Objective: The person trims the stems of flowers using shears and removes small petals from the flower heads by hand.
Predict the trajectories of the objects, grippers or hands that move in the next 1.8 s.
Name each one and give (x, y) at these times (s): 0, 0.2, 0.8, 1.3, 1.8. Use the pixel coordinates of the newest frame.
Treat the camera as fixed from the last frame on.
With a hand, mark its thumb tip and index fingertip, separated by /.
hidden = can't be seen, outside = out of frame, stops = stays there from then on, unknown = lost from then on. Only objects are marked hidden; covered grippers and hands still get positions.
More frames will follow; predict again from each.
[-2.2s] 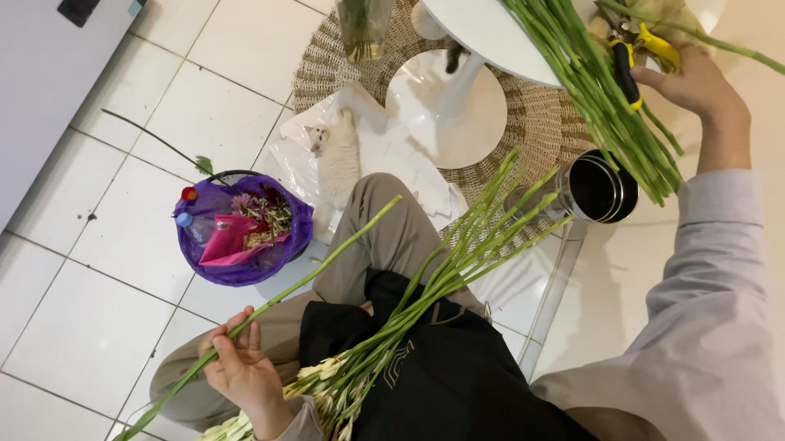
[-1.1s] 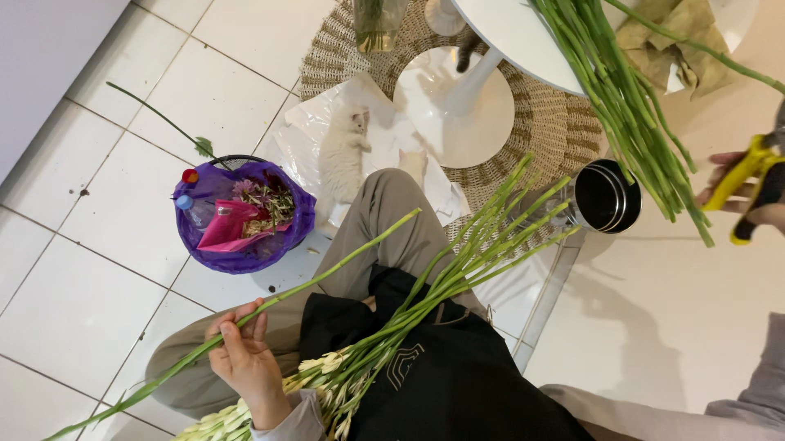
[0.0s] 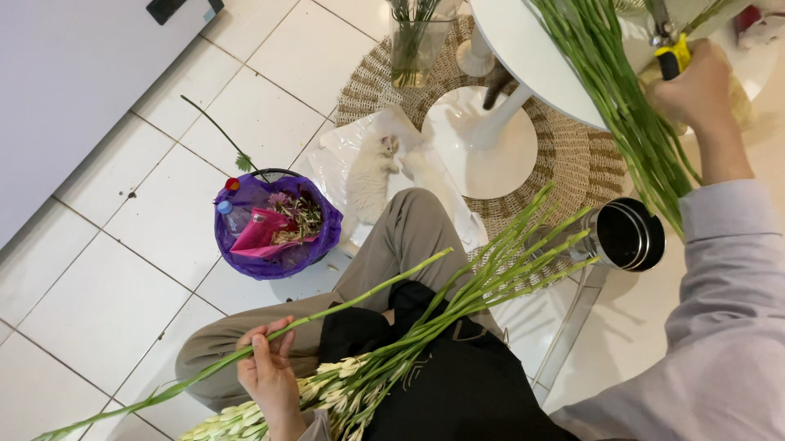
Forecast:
yellow and black shears: (669, 49) (659, 59) (390, 241) (323, 247) (313, 226)
tuberose flower stem: (251, 348) (250, 350) (131, 408) outside (70, 388)
left hand: (257, 337)/(266, 331) (256, 338)/(265, 332) (141, 388)/(147, 378) (112, 418)/(118, 406) (112, 348)/(118, 340)
right hand: (660, 88)/(679, 62) (645, 96)/(657, 78) (411, 265)/(390, 229) (339, 269)/(318, 247) (324, 247)/(315, 235)

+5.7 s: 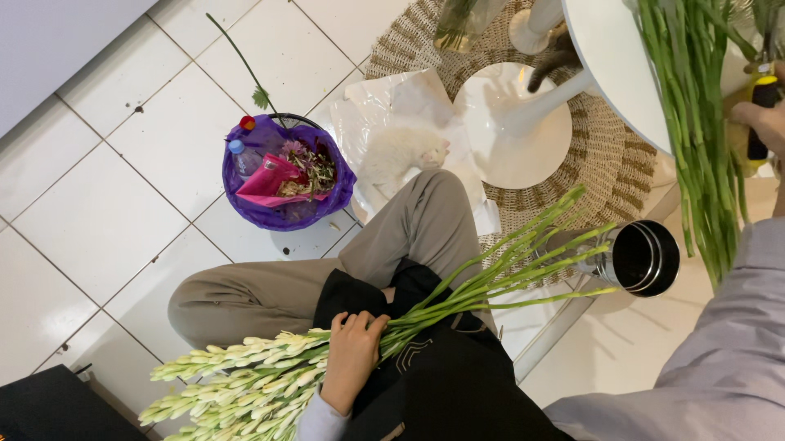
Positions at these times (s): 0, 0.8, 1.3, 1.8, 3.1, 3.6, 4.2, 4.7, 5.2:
yellow and black shears: (763, 93) hidden hidden (591, 201) (442, 333) (438, 236) (408, 267) stops
tuberose flower stem: hidden (362, 328) (349, 324) (311, 321) (251, 313) (256, 369) (279, 359) (244, 359) (284, 360)
left hand: (381, 327)/(388, 319) (372, 328)/(389, 314) (343, 332)/(370, 312) (296, 333)/(322, 316) (58, 331)/(80, 290) (122, 376)/(137, 326) (214, 363)/(176, 319) (232, 358)/(203, 320) (210, 361)/(179, 328)

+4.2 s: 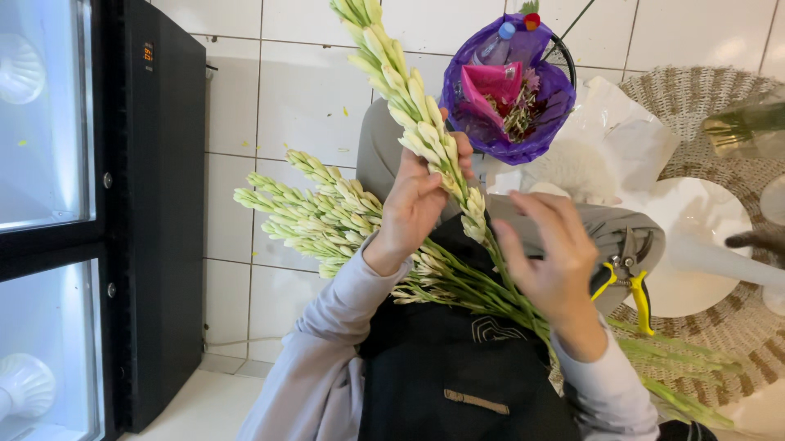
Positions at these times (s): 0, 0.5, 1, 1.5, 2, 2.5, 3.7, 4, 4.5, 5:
tuberose flower stem: (478, 229) (471, 202) (473, 232) (456, 225) (457, 237) (468, 243) (471, 239) (474, 241) (483, 245) (493, 241)
left hand: (437, 179)/(442, 116) (449, 189)/(456, 139) (429, 173)/(429, 124) (412, 162)/(397, 127) (458, 248)/(428, 162) (458, 238)/(444, 171) (459, 217)/(431, 164) (458, 212)/(423, 155) (473, 218)/(449, 171) (499, 244)/(450, 172)
right hand: (505, 214)/(517, 192) (460, 190)/(464, 188) (512, 217)/(518, 216) (463, 225)/(464, 216) (457, 242)/(462, 233) (477, 241)/(480, 237) (503, 262)/(515, 256) (517, 266)/(531, 261) (523, 276)/(534, 276) (504, 231)/(508, 226)

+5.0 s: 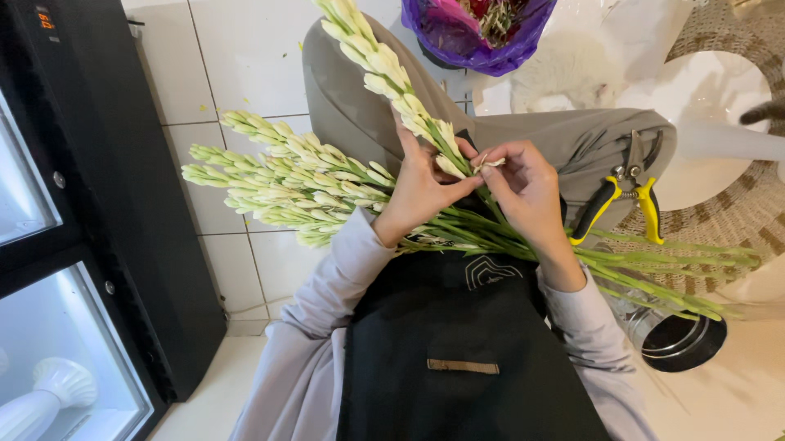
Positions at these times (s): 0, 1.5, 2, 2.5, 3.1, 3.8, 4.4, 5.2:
tuberose flower stem: (475, 179) (467, 180) (468, 170) (472, 164) (487, 165) (478, 150) (472, 143) (463, 140)
left hand: (482, 182)/(414, 105) (458, 158)/(397, 98) (457, 141)/(414, 83) (465, 143)/(388, 78) (470, 144)/(474, 114) (447, 116)/(447, 104) (436, 99)/(434, 90) (450, 120)/(448, 108)
right hand: (485, 166)/(489, 159) (544, 217)/(559, 232) (567, 58)/(586, 23) (472, 179)/(485, 159) (504, 160)/(498, 162) (482, 127)/(479, 136) (471, 115)/(469, 118) (465, 105)/(468, 106)

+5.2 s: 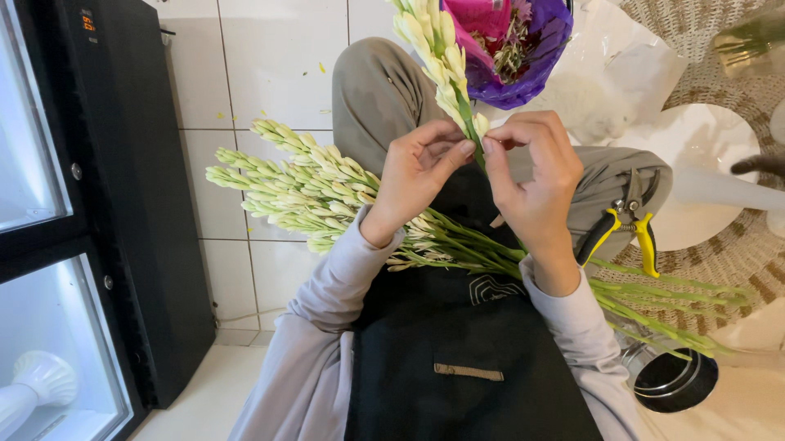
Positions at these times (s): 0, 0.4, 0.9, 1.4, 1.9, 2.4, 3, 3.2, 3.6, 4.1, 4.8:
yellow and black shears: (626, 223) (626, 223) (626, 223) (626, 223) (626, 223) (626, 223) (626, 223) (626, 223) (622, 224) (577, 184) (558, 125)
tuberose flower stem: (482, 162) (483, 169) (478, 157) (484, 174) (484, 181) (483, 173) (436, 150) (390, 143) (208, 86) (179, 78) (193, 40)
left hand: (470, 143)/(468, 133) (458, 136)/(457, 128) (474, 151)/(466, 137) (453, 138)/(454, 130) (458, 154)/(475, 124) (445, 132)/(450, 110) (442, 139)/(451, 168) (357, 88)/(367, 136) (151, 62)/(191, 105) (107, 54)/(149, 99) (150, 4)/(182, 51)
right hand: (488, 130)/(491, 131) (492, 163)/(493, 168) (487, 128)/(487, 119) (487, 169)/(485, 170) (572, 4)/outside (522, 123)/(527, 105) (484, 215)/(489, 202) (580, 265)/(610, 222) (572, 238)/(653, 218) (573, 225)/(577, 162) (553, 171)/(543, 134)

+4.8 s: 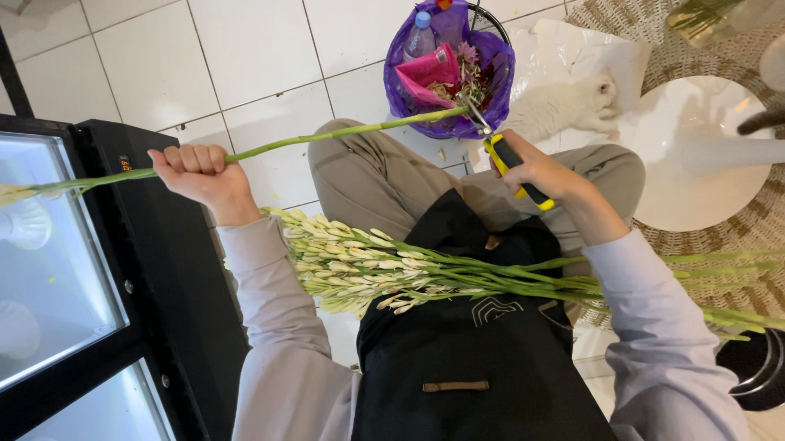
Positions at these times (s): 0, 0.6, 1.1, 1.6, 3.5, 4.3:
yellow and black shears: (500, 149) (486, 155) (527, 147) (552, 278) hidden (491, 276)
tuberose flower stem: (190, 165) (201, 142) (219, 137) (448, 182) hidden hidden
left hand: (155, 150)/(183, 176) (172, 124)/(198, 150) (177, 117)/(204, 151) (429, 173)/(436, 193) (445, 177)/(451, 171) (236, 246)/(241, 237)
right hand: (509, 189)/(492, 160) (485, 185)/(473, 156) (511, 181)/(513, 121) (563, 318)/(563, 273) unknown

